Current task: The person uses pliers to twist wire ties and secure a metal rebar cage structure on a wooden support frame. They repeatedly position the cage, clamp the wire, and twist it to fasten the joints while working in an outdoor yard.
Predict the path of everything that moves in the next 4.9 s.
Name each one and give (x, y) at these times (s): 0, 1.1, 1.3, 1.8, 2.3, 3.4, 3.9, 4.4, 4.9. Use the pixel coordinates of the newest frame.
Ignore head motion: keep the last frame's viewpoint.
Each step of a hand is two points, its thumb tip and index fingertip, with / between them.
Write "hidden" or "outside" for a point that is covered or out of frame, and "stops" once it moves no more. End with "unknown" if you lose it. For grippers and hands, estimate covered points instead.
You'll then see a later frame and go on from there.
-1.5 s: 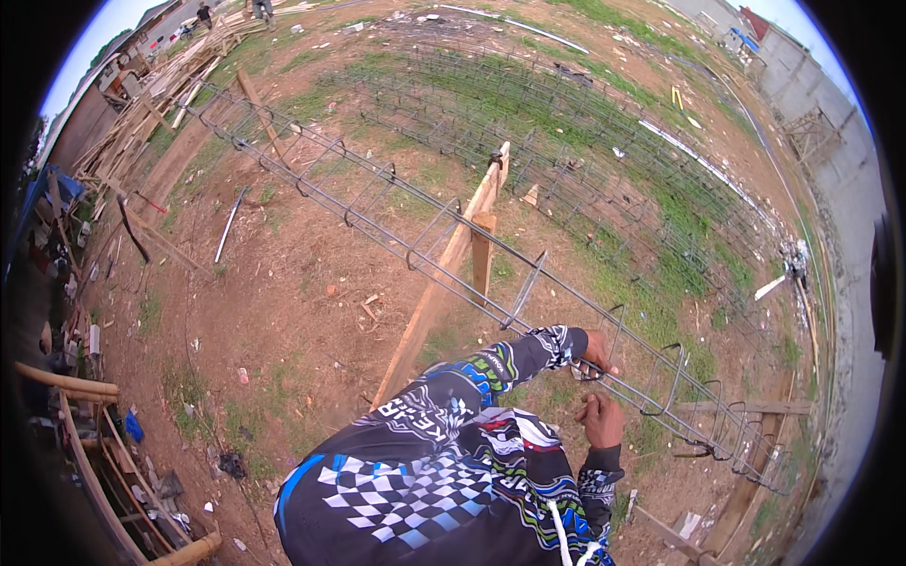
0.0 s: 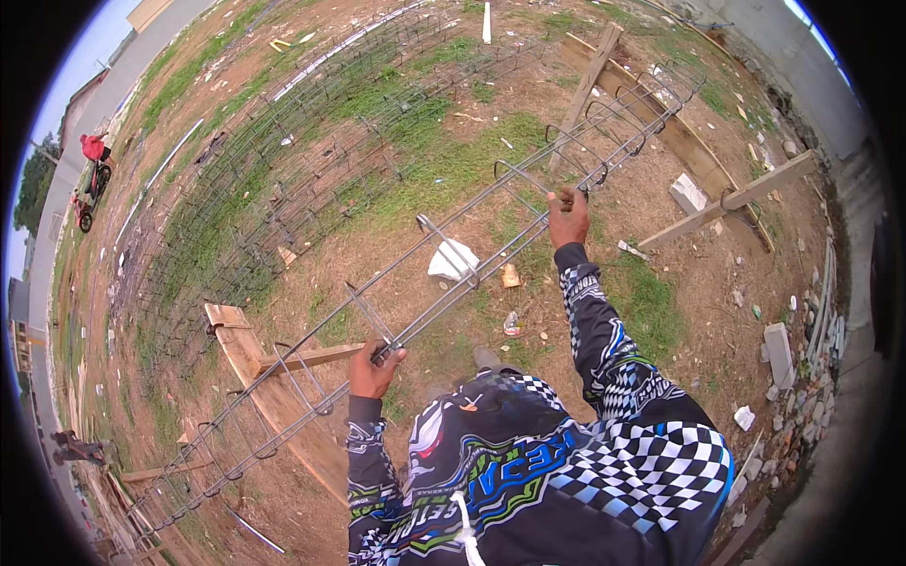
pliers with yellow-green handles: (562, 197) (517, 263) (461, 309) (429, 303) (456, 307) (459, 311) (418, 273) (462, 315) (460, 342)
left hand: (401, 353)/(388, 348) (412, 340)/(395, 337) (413, 346)/(397, 336) (415, 333)/(401, 331) (418, 336)/(403, 327) (421, 335)/(398, 313) (414, 333)/(386, 305) (412, 338)/(381, 309) (464, 315)/(448, 302)
right hand: (552, 198)/(561, 193) (509, 263)/(492, 253) (473, 312)/(447, 310) (437, 315)/(439, 302) (458, 329)/(456, 309) (450, 330)/(458, 312) (412, 240)/(396, 240) (463, 333)/(484, 338) (440, 318)/(462, 343)

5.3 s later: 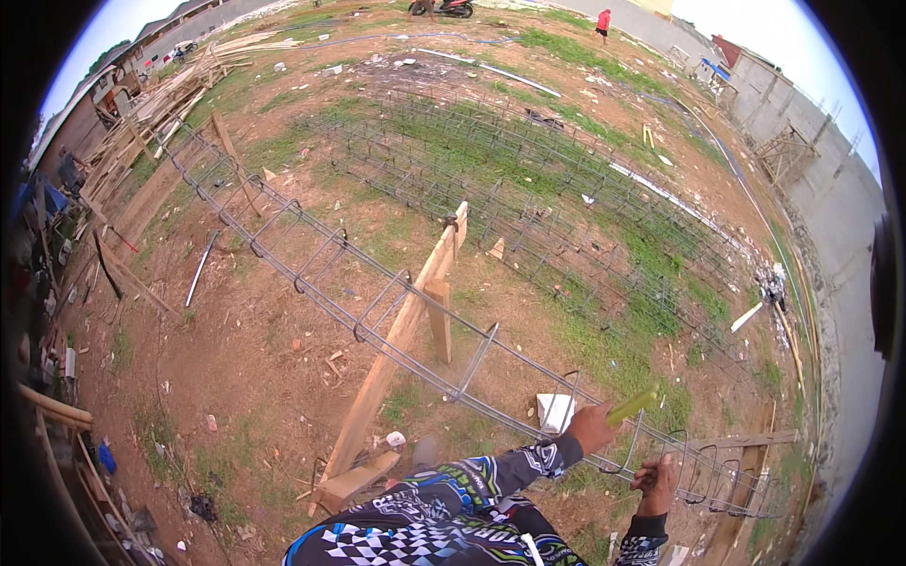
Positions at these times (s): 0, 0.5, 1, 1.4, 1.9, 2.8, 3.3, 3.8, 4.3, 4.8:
pliers with yellow-green handles: (620, 413) (626, 452) (615, 426) (615, 441) (616, 429) (614, 429) (609, 437) (598, 473) (579, 488) (583, 504)
left hand: (620, 423)/(608, 415) (610, 466)/(613, 445) (610, 420)/(608, 400) (614, 431)/(609, 411) (614, 426)/(609, 400) (609, 429)/(613, 403) (609, 430)/(611, 405) (588, 467)/(590, 459) (568, 454)/(565, 431) (532, 450)/(535, 445)
right hand: (672, 456)/(646, 467) (648, 471)/(636, 431) (665, 393)/(640, 399) (654, 418)/(635, 421) (654, 396)/(638, 407) (646, 395)/(635, 407) (642, 398)/(632, 411) (593, 503)/(608, 461) (554, 502)/(559, 476) (546, 521)/(542, 473)

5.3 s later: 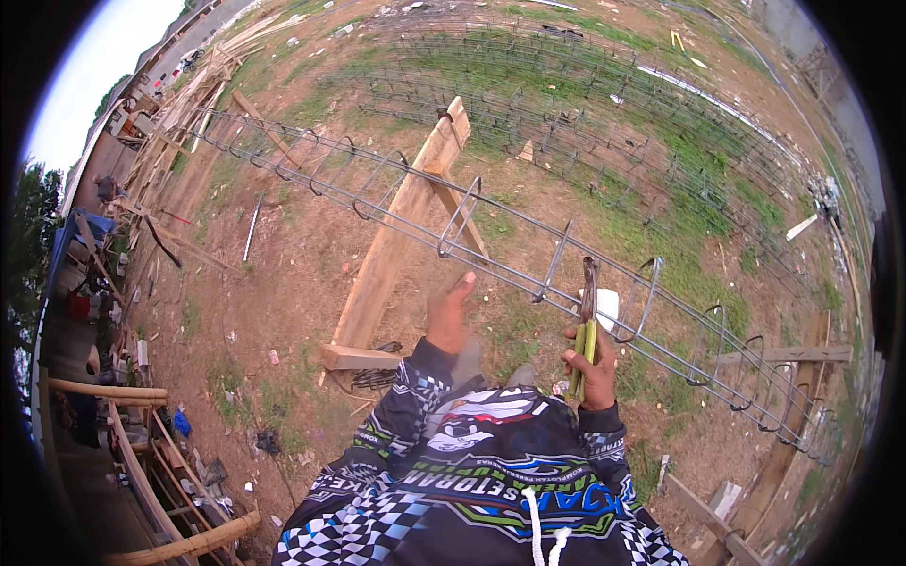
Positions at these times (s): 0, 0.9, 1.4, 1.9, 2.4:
pliers with yellow-green handles: (586, 323) (601, 303) (631, 302) (618, 311) (433, 408)
left hand: (467, 277)/(470, 272) (336, 386)/(336, 387) (345, 385)/(345, 384) (336, 401)/(335, 398) (354, 466)/(353, 472)
right hand: (568, 357)/(585, 316) (605, 293)/(615, 280) (634, 284)/(648, 287) (620, 284)/(651, 280) (320, 428)/(321, 424)

